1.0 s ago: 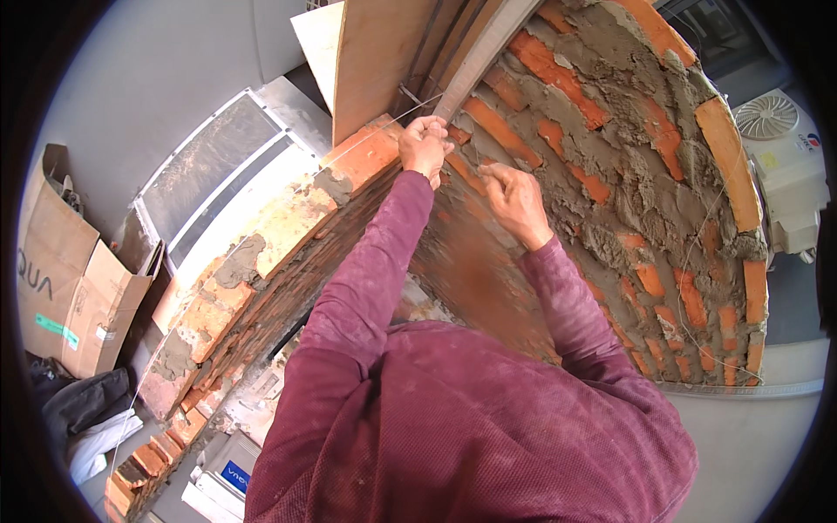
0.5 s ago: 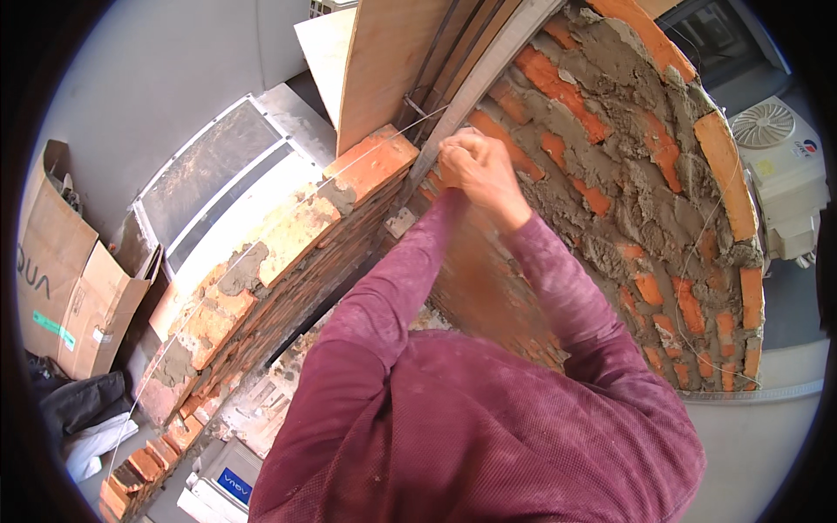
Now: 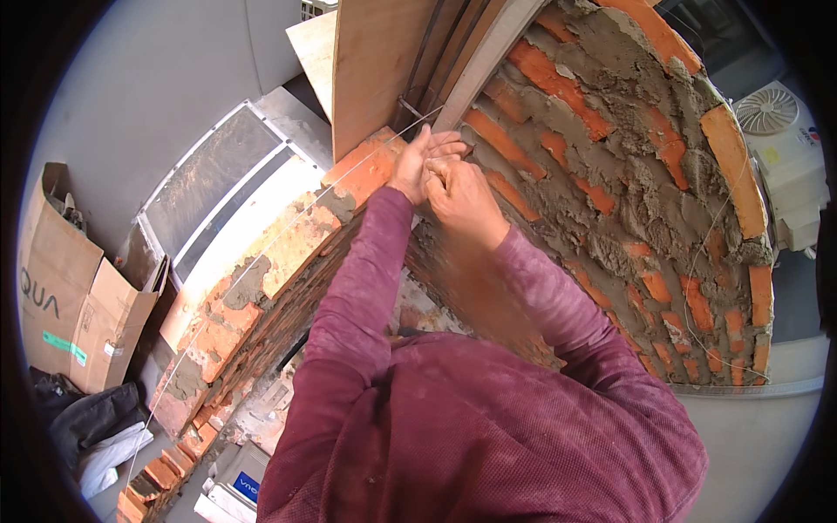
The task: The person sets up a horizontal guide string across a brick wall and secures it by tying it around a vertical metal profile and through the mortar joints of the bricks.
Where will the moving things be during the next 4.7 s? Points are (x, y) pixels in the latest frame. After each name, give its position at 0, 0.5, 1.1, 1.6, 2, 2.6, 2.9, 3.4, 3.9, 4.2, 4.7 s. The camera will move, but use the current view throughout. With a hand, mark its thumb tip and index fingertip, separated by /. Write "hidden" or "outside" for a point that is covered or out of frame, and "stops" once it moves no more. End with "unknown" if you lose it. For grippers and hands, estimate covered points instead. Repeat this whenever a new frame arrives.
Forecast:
thin white guide string: (263, 252) (264, 251) (258, 250) (261, 241) (210, 316) (168, 373) (168, 373) (147, 411) (173, 398) stops
left hand: (431, 127)/(455, 135) (456, 129)/(466, 134) (452, 126)/(461, 136) (471, 135)/(476, 140) (502, 138)/(507, 140) (301, 376)/(299, 375) (144, 423)/(125, 414) (140, 418)/(130, 411) (210, 472)/(198, 455) (331, 482)/(326, 480) (300, 464)/(302, 460)
right hand: (437, 178)/(440, 183) (494, 128)/(489, 121) (475, 124)/(477, 128) (472, 109)/(477, 121) (444, 121)/(441, 134) (419, 317)/(412, 307) (401, 328)/(395, 322) (380, 363)/(378, 353) (411, 394)/(412, 392) (435, 411)/(433, 410) (426, 421)/(423, 421)

